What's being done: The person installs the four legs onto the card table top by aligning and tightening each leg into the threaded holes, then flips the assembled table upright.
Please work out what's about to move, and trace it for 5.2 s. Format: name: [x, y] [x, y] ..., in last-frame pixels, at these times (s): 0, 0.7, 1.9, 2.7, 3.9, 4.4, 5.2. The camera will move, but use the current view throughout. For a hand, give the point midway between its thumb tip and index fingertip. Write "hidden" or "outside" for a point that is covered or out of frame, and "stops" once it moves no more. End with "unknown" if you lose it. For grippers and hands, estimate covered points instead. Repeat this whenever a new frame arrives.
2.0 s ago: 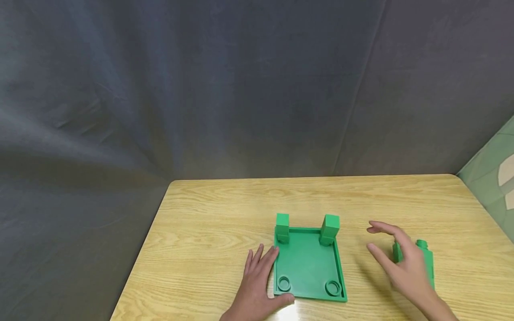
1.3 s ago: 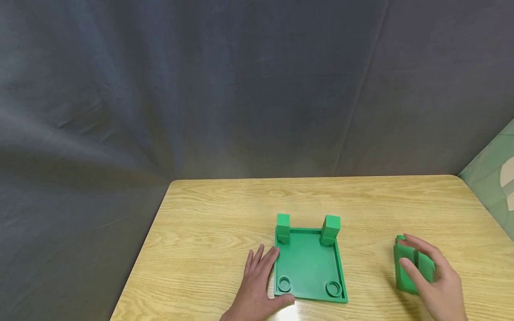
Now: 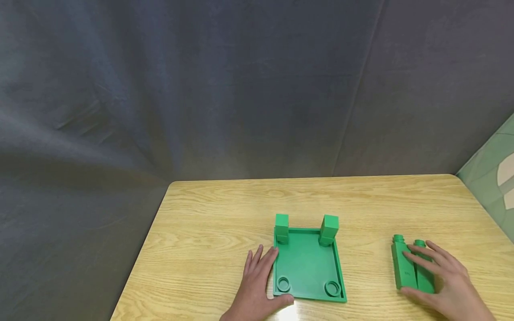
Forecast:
green plastic table leg: [402, 263] [389, 261] [388, 255] [389, 253] [376, 257] [335, 264] [298, 267]
right hand: [404, 269] [391, 267] [397, 264] [415, 256] [398, 247] [349, 251] [305, 257]

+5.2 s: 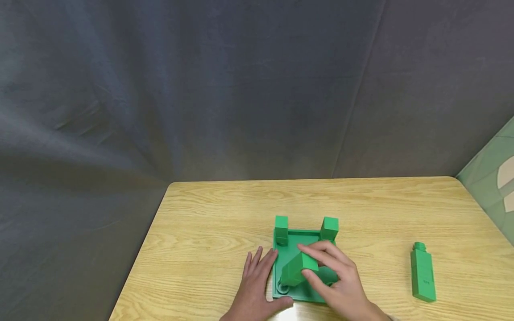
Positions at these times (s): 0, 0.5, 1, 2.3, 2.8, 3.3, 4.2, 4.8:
green plastic table leg: [298, 270] [292, 275] [285, 279] stops
right hand: [305, 259] [295, 266] [282, 278] stops

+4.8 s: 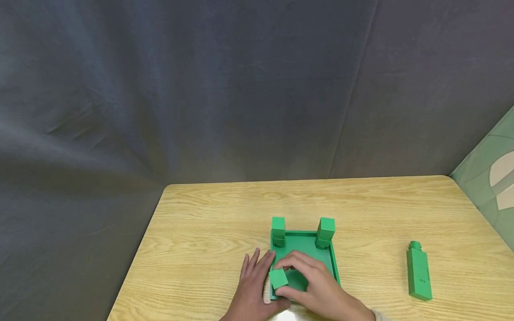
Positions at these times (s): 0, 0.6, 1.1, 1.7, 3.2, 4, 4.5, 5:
right hand: [280, 280] [283, 277] [284, 280] [282, 277] [326, 262] [402, 262] [425, 272] [424, 275]

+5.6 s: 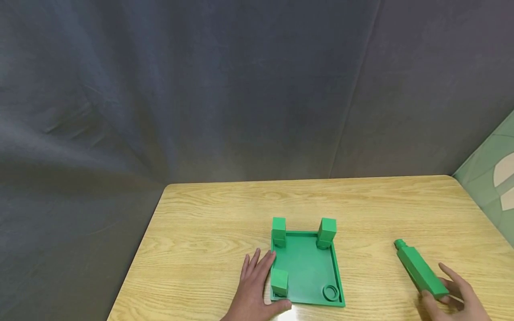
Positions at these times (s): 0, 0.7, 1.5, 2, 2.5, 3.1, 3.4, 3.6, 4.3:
green plastic table leg: [421, 269] [423, 273] [415, 275] [376, 277] [354, 280] [341, 284] stops
right hand: [441, 274] [454, 275] [438, 265] [392, 267] [364, 268] [346, 275] [344, 281] [342, 283] [348, 280]

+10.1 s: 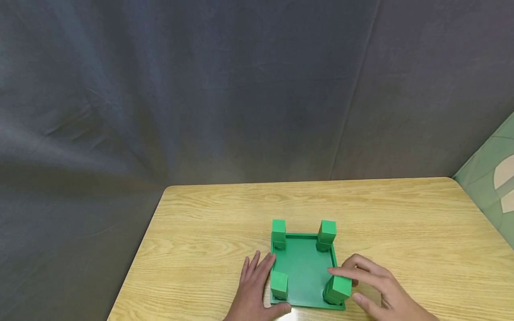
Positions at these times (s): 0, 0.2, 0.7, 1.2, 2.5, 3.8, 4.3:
right hand: [344, 280] [343, 283] [342, 282] [341, 285] [345, 292] [362, 271] [346, 278]

